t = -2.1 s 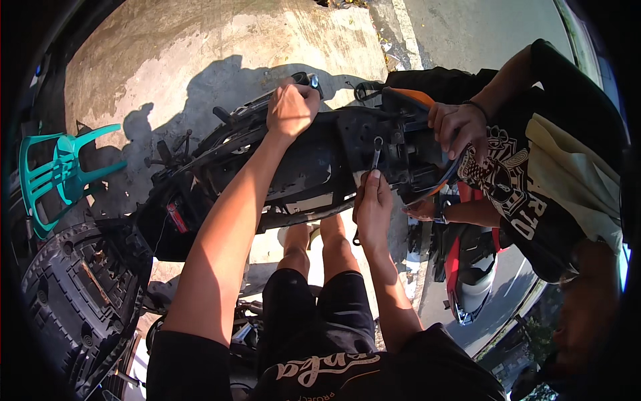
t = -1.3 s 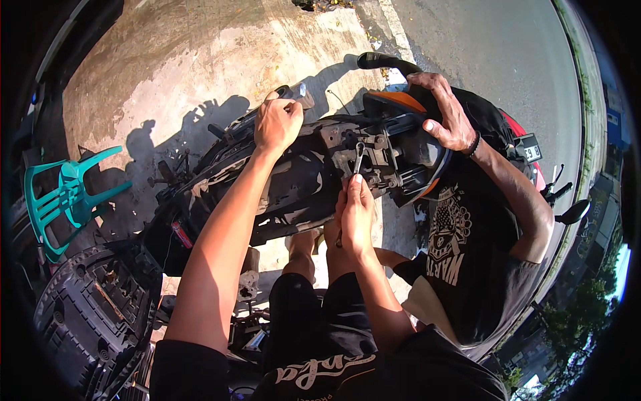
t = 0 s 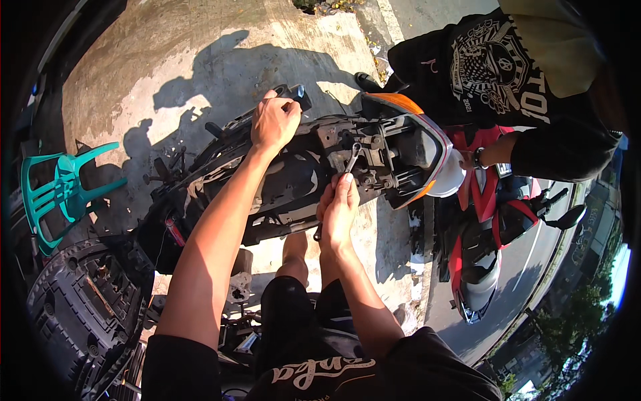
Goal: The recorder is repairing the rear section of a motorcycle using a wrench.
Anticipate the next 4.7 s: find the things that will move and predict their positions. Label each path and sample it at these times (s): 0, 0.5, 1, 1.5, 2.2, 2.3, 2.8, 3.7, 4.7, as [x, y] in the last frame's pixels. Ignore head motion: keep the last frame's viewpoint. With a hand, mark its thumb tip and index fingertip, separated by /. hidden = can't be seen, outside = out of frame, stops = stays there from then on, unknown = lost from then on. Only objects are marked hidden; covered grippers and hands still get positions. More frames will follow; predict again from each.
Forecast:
metal ring wrench: [350, 168] [339, 168] [358, 166] [340, 156] [345, 162] [344, 160] [320, 211] [345, 139] [340, 102]
left hand: [296, 104]/[293, 107] [297, 103]/[292, 106] [298, 104]/[293, 109] [299, 105]/[294, 108] [297, 102]/[296, 105] [298, 101]/[299, 105] [227, 203]/[234, 191] [319, 227]/[326, 219] [320, 222]/[327, 210]
right hand: [350, 172]/[334, 187] [339, 176]/[322, 185] [361, 173]/[352, 190] [336, 158]/[316, 158] [346, 166]/[329, 177] [341, 161]/[323, 168] [330, 213]/[331, 215] [359, 140]/[353, 131] [340, 102]/[337, 97]

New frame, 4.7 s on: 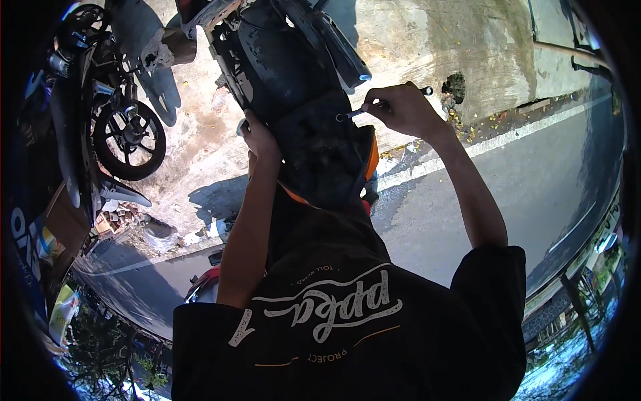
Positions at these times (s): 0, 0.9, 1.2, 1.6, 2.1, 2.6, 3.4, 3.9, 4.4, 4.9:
metal ring wrench: [369, 108] [353, 120] [352, 124] [353, 105] [354, 102] [356, 120] [356, 103] [357, 98] [339, 96] [335, 91]
left hand: [247, 111]/[258, 115] [252, 102]/[255, 116] [254, 101]/[255, 115] stops
right hand: [369, 107]/[372, 105] [356, 122]/[363, 120] [357, 124]/[366, 125] [356, 105]/[362, 100] [355, 104]/[363, 96] [357, 120]/[370, 123] [357, 105]/[370, 101] [370, 103]/[368, 100] [339, 85]/[344, 83] [329, 84]/[334, 81]

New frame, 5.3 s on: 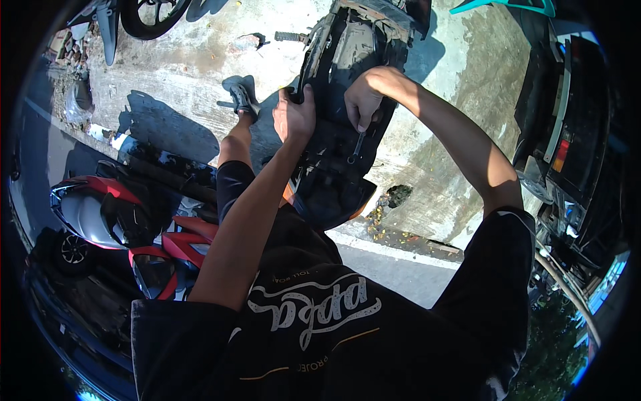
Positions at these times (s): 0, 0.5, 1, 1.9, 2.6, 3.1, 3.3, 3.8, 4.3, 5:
metal ring wrench: [360, 140] [361, 139] [372, 162] [398, 159] [298, 245] [352, 200] [384, 174] [385, 188] [396, 175] hidden
left hand: [311, 87]/[291, 93] [309, 87]/[291, 92] [309, 87]/[293, 92] [308, 83]/[293, 90] [307, 87]/[292, 90] [255, 96]/[256, 100] [247, 124]/[240, 125] [282, 146]/[251, 145] [290, 147]/[258, 146] [294, 196]/[280, 192]
right hand: [366, 131]/[365, 129] [367, 131]/[363, 127] [385, 166]/[382, 165] [402, 172]/[402, 169] [295, 247]/[292, 251] [352, 201]/[349, 202] [383, 176]/[382, 177] [384, 190]/[383, 194] [393, 180]/[392, 179] [431, 151]/[429, 152]

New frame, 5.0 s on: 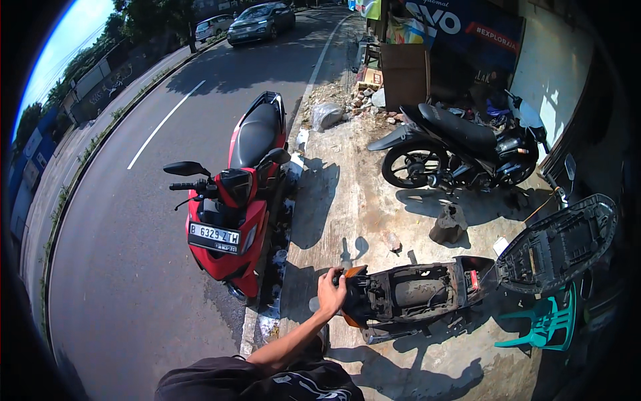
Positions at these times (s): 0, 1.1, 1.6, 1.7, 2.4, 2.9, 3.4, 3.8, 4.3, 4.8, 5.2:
metal ring wrench: hidden [395, 310] [372, 322] [370, 321] [398, 306] [388, 317] [393, 319] [394, 309] [372, 321] [388, 315] [391, 310]
left hand: [344, 277]/[342, 269] [351, 270]/[343, 256] stops
right hand: [385, 389]/[382, 390] [400, 311]/[401, 312] [373, 323]/[365, 329] [373, 321]/[364, 327] [401, 306]/[405, 316] [390, 320]/[388, 330] [397, 321]/[395, 330] [399, 311]/[402, 321] [373, 322]/[363, 334] [392, 318]/[391, 325] [396, 313]/[399, 321]

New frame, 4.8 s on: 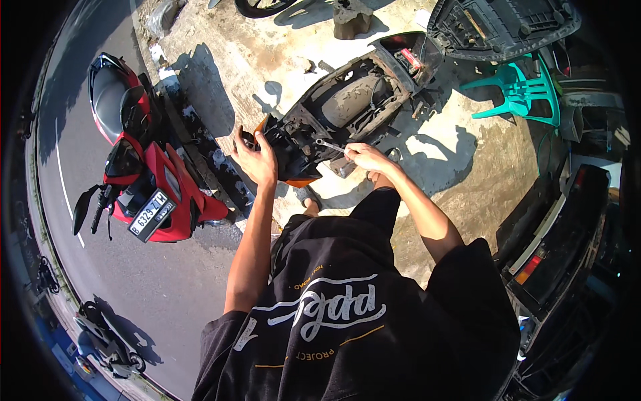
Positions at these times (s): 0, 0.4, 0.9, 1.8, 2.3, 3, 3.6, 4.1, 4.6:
metal ring wrench: [340, 149] [338, 143] [334, 137] [318, 165] [337, 148] [319, 163] [336, 135] [326, 131] [325, 131]
right hand: [346, 150]/[351, 158] [346, 144]/[355, 150] [343, 137]/[352, 140] [321, 165]/[316, 178] [343, 146]/[353, 153] [323, 165]/[321, 180] [344, 131]/[345, 128] [332, 125]/[333, 122] [333, 123]/[331, 120]

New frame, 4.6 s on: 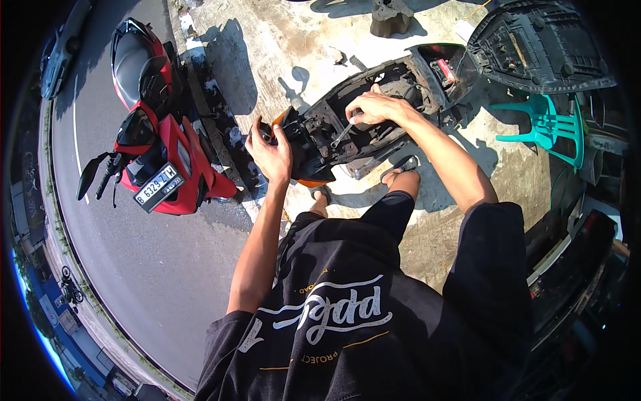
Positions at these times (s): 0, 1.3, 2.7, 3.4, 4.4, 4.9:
metal ring wrench: [346, 131] [358, 145] [357, 139] [349, 132] [333, 172] [356, 156]
right hand: [355, 124]/[354, 121] [366, 149]/[366, 148] [364, 139]/[364, 136] [356, 129]/[355, 125] [336, 172]/[335, 173] [359, 158]/[360, 158]

